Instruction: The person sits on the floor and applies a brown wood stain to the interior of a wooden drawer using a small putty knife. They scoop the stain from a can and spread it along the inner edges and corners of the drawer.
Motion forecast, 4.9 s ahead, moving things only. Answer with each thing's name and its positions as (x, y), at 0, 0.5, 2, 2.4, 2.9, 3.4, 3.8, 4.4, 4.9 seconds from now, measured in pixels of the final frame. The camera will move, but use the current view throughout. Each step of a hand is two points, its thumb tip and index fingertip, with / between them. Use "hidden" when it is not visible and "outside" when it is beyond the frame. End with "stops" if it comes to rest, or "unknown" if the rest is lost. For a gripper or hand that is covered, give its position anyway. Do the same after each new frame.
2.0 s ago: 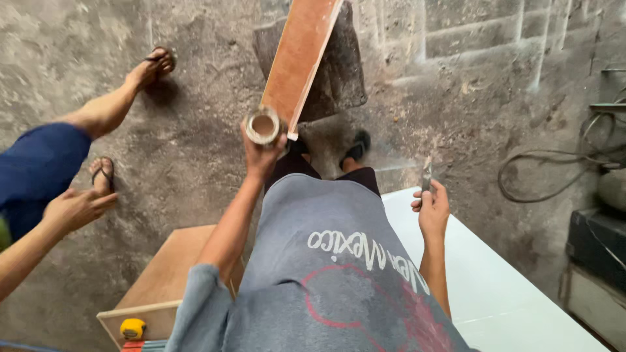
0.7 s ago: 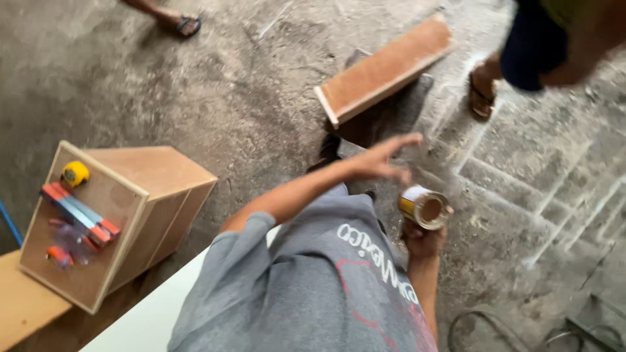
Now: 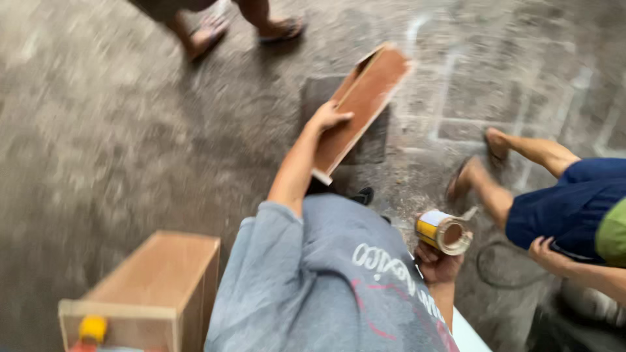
wooden drawer: (360, 110) (304, 130) (293, 122) (281, 95) (292, 91) (305, 97) (307, 101) (309, 90) (304, 81)
yellow-labelled can of wood stain: (443, 232) (401, 206) (431, 135) (387, 96) (393, 61) (402, 48) (392, 48) (386, 47) (386, 43)
small putty knife with black handle: (466, 217) (425, 192) hidden (394, 78) (392, 87) (399, 60) (405, 37) (387, 76) (388, 73)
left hand: (357, 111)/(351, 104) (311, 128)/(311, 125) (338, 129)/(330, 122) (328, 120)/(320, 110) (342, 121)/(342, 91) (351, 126)/(340, 106) (353, 118)/(339, 101) (354, 104)/(335, 84) (351, 99)/(343, 73)
right hand: (464, 234)/(434, 218) (419, 208)/(400, 204) (445, 95)/(427, 103) (400, 83)/(387, 92) (402, 53)/(387, 61) (413, 37)/(403, 49) (405, 37)/(392, 52) (403, 34)/(381, 44) (402, 31)/(382, 41)

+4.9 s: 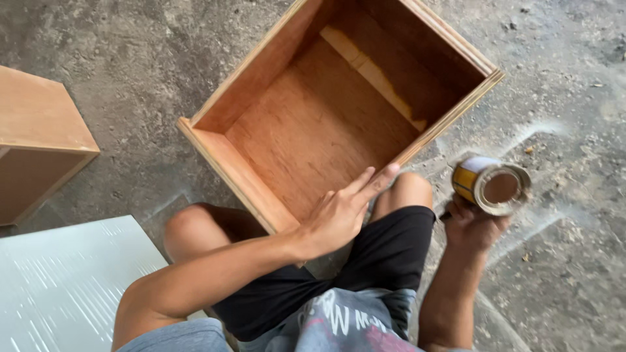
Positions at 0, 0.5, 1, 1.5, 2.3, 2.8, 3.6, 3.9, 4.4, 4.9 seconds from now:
wooden drawer: (335, 112) (316, 106) stops
yellow-labelled can of wood stain: (491, 185) (458, 184) (357, 130) (367, 121) (367, 123) (369, 117) (376, 118) (378, 118) (373, 117) (369, 113)
small putty knife with black handle: (448, 215) (494, 162) (462, 160) (470, 129) (386, 119) (436, 135) (431, 139) (424, 142) (485, 112) (497, 111)
left hand: (364, 205)/(394, 167) (409, 210)/(408, 130) (374, 166)/(359, 100) (378, 151)/(364, 90) (371, 147)/(365, 85) (375, 142)/(364, 83) (381, 145)/(370, 86) (383, 143)/(371, 86) (383, 147)/(369, 88) (379, 142)/(365, 86)
right hand: (527, 197)/(490, 175) (510, 179)/(464, 167) (438, 169)/(446, 141) (481, 141)/(482, 125) (420, 146)/(414, 123) (440, 149)/(439, 125) (430, 161)/(432, 133) (424, 156)/(428, 128) (482, 130)/(488, 112) (499, 123)/(500, 107)

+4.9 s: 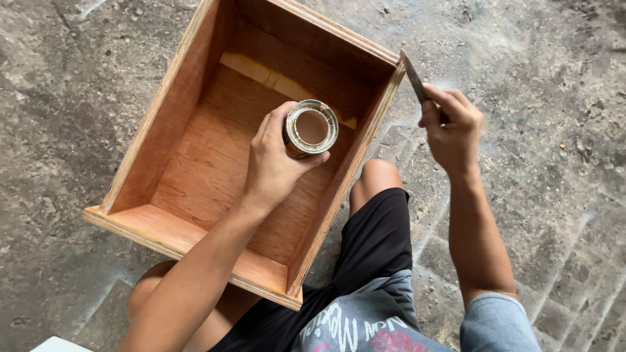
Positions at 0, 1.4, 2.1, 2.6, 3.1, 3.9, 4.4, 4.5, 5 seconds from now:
small putty knife with black handle: (421, 91) (435, 74) (439, 69) (438, 73) (450, 73) (429, 74) (423, 99) (439, 93) (437, 89)
right hand: (425, 101)/(422, 87) (455, 91)/(443, 83) (453, 85)/(442, 74) (452, 91)/(443, 82) (461, 89)/(450, 79) (444, 86)/(433, 80) (430, 111)/(426, 104) (446, 106)/(441, 106) (450, 99)/(442, 97)

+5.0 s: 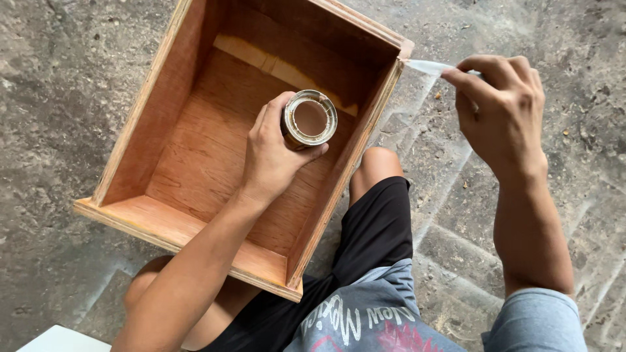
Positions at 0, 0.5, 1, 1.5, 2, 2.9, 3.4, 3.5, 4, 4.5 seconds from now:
small putty knife with black handle: (442, 70) (437, 63) (422, 87) (431, 53) (427, 82) (417, 94) (415, 79) (410, 96) (406, 123) (405, 121)
right hand: (456, 81)/(448, 79) (458, 80)/(444, 73) (432, 102)/(424, 93) (450, 69)/(440, 61) (442, 92)/(431, 88) (424, 109)/(416, 96) (432, 94)/(420, 87) (425, 111)/(414, 104) (412, 141)/(406, 131) (420, 135)/(410, 125)

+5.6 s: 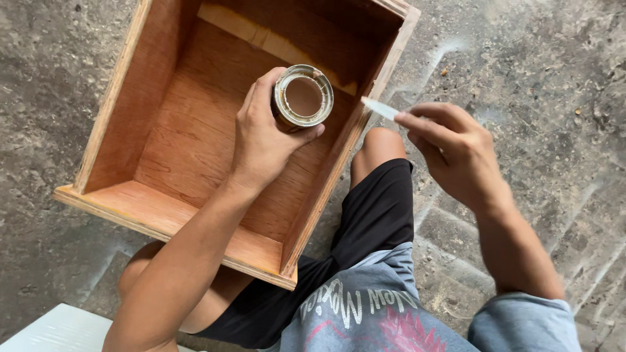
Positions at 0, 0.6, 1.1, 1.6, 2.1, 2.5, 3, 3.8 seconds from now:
small putty knife with black handle: (396, 116) (399, 111) (391, 133) (423, 81) (409, 124) (421, 28) (406, 85) (456, 61)
left hand: (322, 127)/(287, 67) (324, 129)/(288, 68) (326, 129)/(289, 69) (326, 130)/(289, 69) (325, 129)/(288, 72) (323, 120)/(282, 64) (319, 117)/(275, 61) (324, 122)/(284, 64)
right hand: (406, 133)/(394, 118) (418, 134)/(403, 118) (416, 145)/(394, 132) (435, 103)/(428, 91) (422, 123)/(411, 121) (427, 46)/(430, 41) (415, 81)/(428, 67) (464, 67)/(463, 63)

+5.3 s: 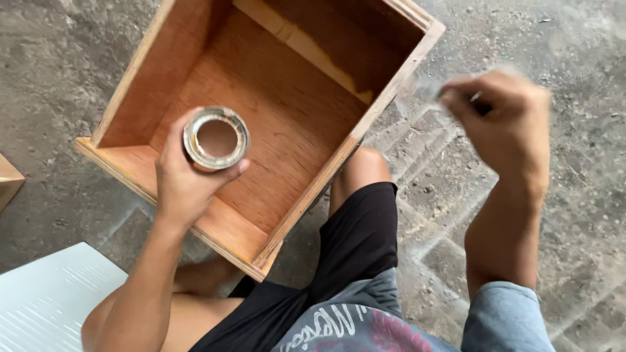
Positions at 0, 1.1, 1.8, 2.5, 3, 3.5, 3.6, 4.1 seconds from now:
yellow-labelled can of wood stain: (215, 140) (213, 142) (220, 140) (288, 149) (271, 147) stops
small putty knife with black handle: (445, 94) (381, 133) (419, 171) (371, 204) (359, 214) (363, 219) stops
left hand: (247, 161)/(201, 108) (242, 167)/(207, 116) (247, 167)/(207, 115) (282, 169)/(285, 123) (284, 148)/(285, 122) (367, 125)/(365, 130) (367, 124)/(365, 128) (355, 124)/(358, 123)
right hand: (444, 88)/(447, 85) (384, 139)/(384, 126) (400, 158)/(404, 153) (339, 198)/(355, 184) (318, 215)/(345, 178) (324, 221)/(345, 186) stops

